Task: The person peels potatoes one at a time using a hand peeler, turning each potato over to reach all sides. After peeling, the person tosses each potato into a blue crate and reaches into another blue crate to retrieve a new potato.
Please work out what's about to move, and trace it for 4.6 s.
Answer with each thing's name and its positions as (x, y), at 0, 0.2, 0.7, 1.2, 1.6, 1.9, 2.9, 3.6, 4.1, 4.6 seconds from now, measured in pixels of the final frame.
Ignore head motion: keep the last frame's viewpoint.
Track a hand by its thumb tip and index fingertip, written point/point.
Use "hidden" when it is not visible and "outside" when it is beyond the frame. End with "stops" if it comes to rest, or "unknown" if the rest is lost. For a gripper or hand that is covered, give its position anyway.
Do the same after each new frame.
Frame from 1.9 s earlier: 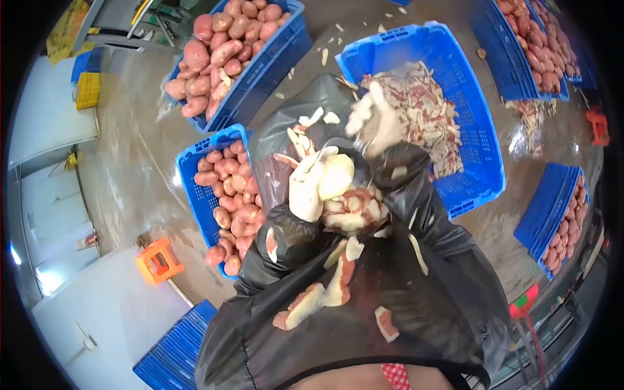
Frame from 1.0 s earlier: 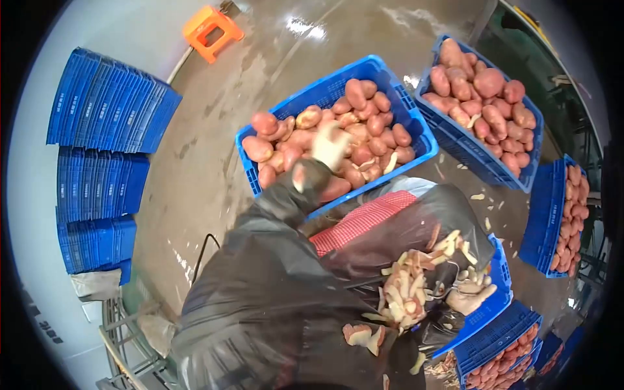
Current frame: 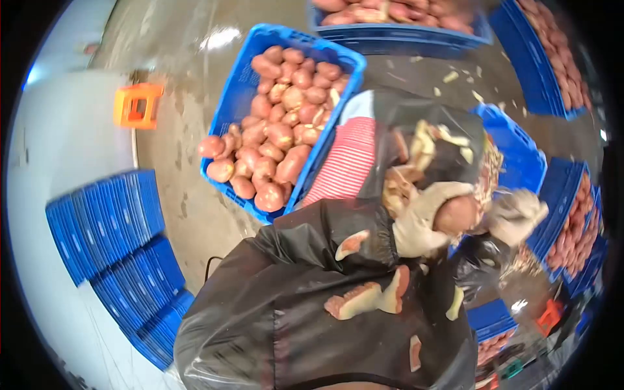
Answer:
metal hand peeler: (490, 203) (452, 217) (457, 220) (468, 199) (458, 215) (461, 213) hidden (474, 214) (456, 211) (479, 210)
oval red potato: (455, 214) (448, 224) (448, 219) (450, 208) (448, 211) (453, 208) (452, 197) (444, 189) (449, 196) (454, 192)
left hand: (449, 229)/(462, 184) (443, 244)/(458, 205) (440, 240)/(457, 190) (446, 222)/(451, 180) (441, 244)/(453, 188) (450, 241)/(459, 190) (454, 209)/(455, 171) (442, 169)/(450, 166) (452, 177)/(460, 172) (457, 181)/(459, 171)
right hand: (541, 201)/(529, 214) (522, 200)/(505, 211) (517, 206)/(503, 215) (509, 195)/(495, 201) (516, 187)/(500, 187) (501, 205)/(494, 205) (513, 167)/(502, 178) (528, 209)/(510, 189) (522, 192)/(507, 191) (521, 191)/(504, 194)

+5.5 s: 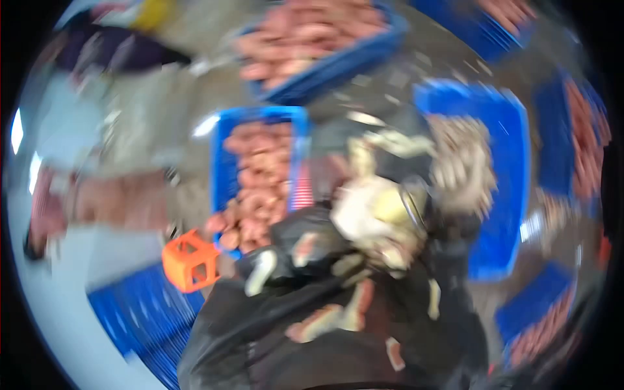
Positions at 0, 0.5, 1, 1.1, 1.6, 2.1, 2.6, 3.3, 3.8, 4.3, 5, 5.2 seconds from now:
metal hand peeler: (414, 203) (423, 181) (408, 189) (429, 163) (425, 157) (399, 198) (419, 186) (431, 175) (417, 200) (420, 182) (462, 187) (421, 191)
oval red potato: (393, 206) (392, 204) (402, 196) (404, 200) (395, 192) (390, 201) (390, 208) (395, 208) (391, 216) (399, 208) outside hidden
left hand: (397, 230)/(399, 190) (391, 223)/(382, 184) (407, 223)/(411, 175) (406, 218)/(410, 168) (397, 213)/(401, 163) (395, 225)/(394, 170) (385, 221)/(400, 176) (399, 231)/(407, 183) (382, 214)/(403, 191) (403, 220)/(405, 187) outside/(336, 15) outside
right hand: (472, 144)/(461, 152) (470, 133)/(450, 141) (476, 142)/(458, 151) (482, 137)/(469, 143) (477, 134)/(460, 137) (465, 141)/(440, 155) (483, 148)/(466, 154) (485, 153)/(468, 154) (483, 160)/(467, 170) (476, 151)/(462, 159) (521, 160)/(507, 165) (474, 135)/(456, 131)

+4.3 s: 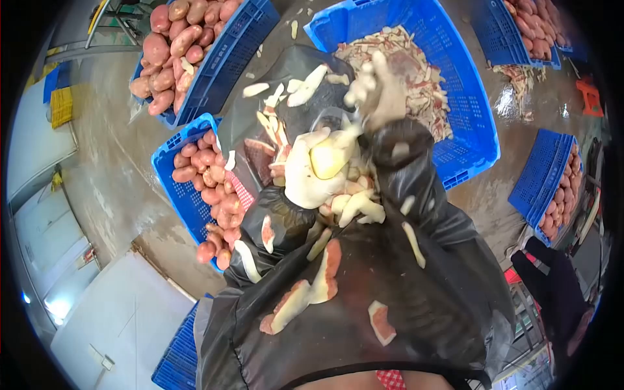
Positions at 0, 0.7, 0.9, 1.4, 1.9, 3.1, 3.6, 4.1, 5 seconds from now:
metal hand peeler: (336, 119) (387, 99) (344, 127) hidden hidden (342, 137) (329, 146) (349, 104) (353, 100)
oval red potato: (330, 157) (92, 28) hidden hidden hidden hidden hidden hidden hidden
long red potato: hidden hidden hidden hidden (174, 209) (332, 157) (326, 163) (330, 149) (322, 145)
left hand: (343, 166)/(322, 133) (97, 54)/(130, 41) unknown
right hand: (383, 54)/(369, 70) (441, 37)/(426, 50) (365, 38)/(341, 46) (335, 36)/(320, 53) (337, 43)/(315, 74) (403, 66)/(386, 82) (395, 70)/(377, 93) (408, 61)/(393, 78) (399, 58)/(385, 66)

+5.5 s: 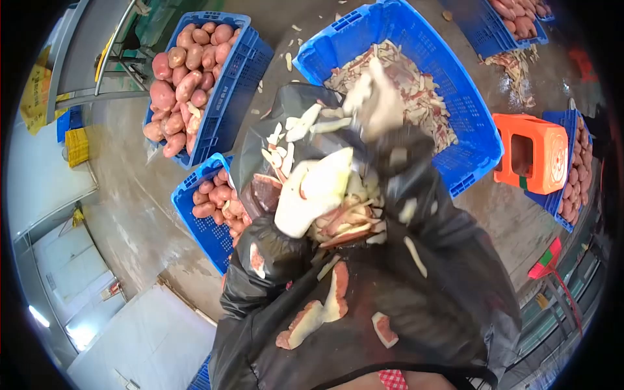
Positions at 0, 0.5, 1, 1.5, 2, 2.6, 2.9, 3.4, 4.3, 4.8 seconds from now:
metal hand peeler: (339, 132) (319, 170) (330, 136) (335, 145) (310, 197) (331, 189) (328, 157) (334, 130) (308, 148) (297, 156)
long red potato: (327, 178) (313, 188) (313, 181) (313, 192) (315, 201) (330, 193) (320, 194) (317, 198) (276, 213) hidden
left hand: (333, 205)/(329, 172) (330, 205)/(303, 173) (330, 203)/(306, 155) (313, 202)/(298, 153) (344, 220)/(321, 161) (354, 219)/(325, 161) (329, 219)/(314, 161) (281, 188)/(316, 167) (280, 194)/(287, 168) (219, 207)/(201, 200)
right hand: (386, 61)/(375, 83) (365, 86)/(356, 113) (366, 62)/(351, 85) (379, 74)/(369, 95) (341, 101)/(325, 129) (371, 85)/(364, 113) (363, 90)/(353, 114) (377, 80)/(367, 103) (388, 79)/(386, 99) (306, 88)/(292, 107)

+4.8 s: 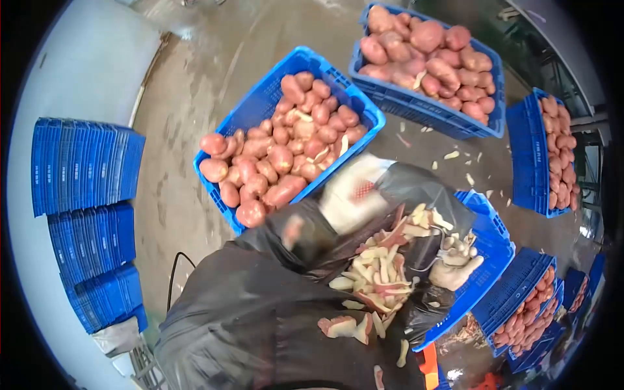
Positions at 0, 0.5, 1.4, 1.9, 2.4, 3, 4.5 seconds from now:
metal hand peeler: (427, 246) (429, 251) (428, 248) (431, 243) (446, 292) (452, 286) (434, 301)
large round red potato: (304, 128) (304, 128) (309, 123) (311, 120) (399, 177) (432, 300) (434, 297)
left hand: (391, 196)/(396, 171) (305, 122)/(302, 115) (308, 133)/(303, 121) (316, 129)/(312, 120) (385, 206)/(396, 189) (404, 322)/(443, 282) (413, 323)/(441, 262)
right hand: (483, 258)/(473, 251) (488, 250)/(476, 247) (490, 241)/(478, 239) (491, 241)/(477, 239) (514, 273)/(504, 281) (486, 299)/(473, 296) (486, 292)/(474, 296)

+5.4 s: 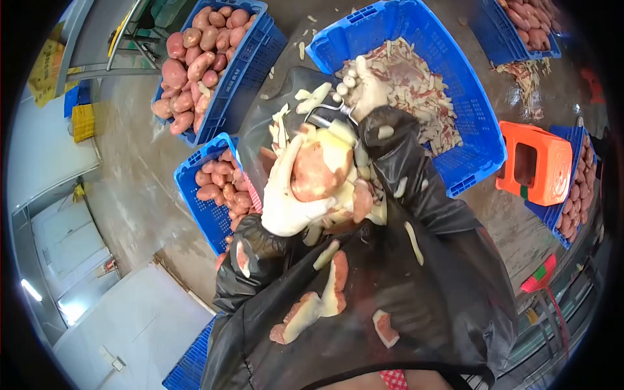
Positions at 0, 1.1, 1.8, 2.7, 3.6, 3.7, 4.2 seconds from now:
metal hand peeler: (331, 120) (360, 117) (351, 144) (333, 167) (332, 171) (346, 112) (332, 147)
large round red potato: (321, 166) (325, 168) (321, 171) (322, 170) (322, 171) (324, 169) (308, 175)
left hand: (333, 205)/(298, 143) (342, 196)/(305, 142) (329, 194)/(299, 142) (336, 197)/(301, 144) (334, 209)/(310, 151) (332, 205)/(305, 150) (325, 204)/(298, 157)
right hand: (369, 56)/(358, 74) (406, 67)/(392, 87) (389, 79)/(383, 94) (383, 80)/(386, 103) (366, 79)/(357, 104) (381, 59)/(379, 79) (377, 68)/(365, 90)

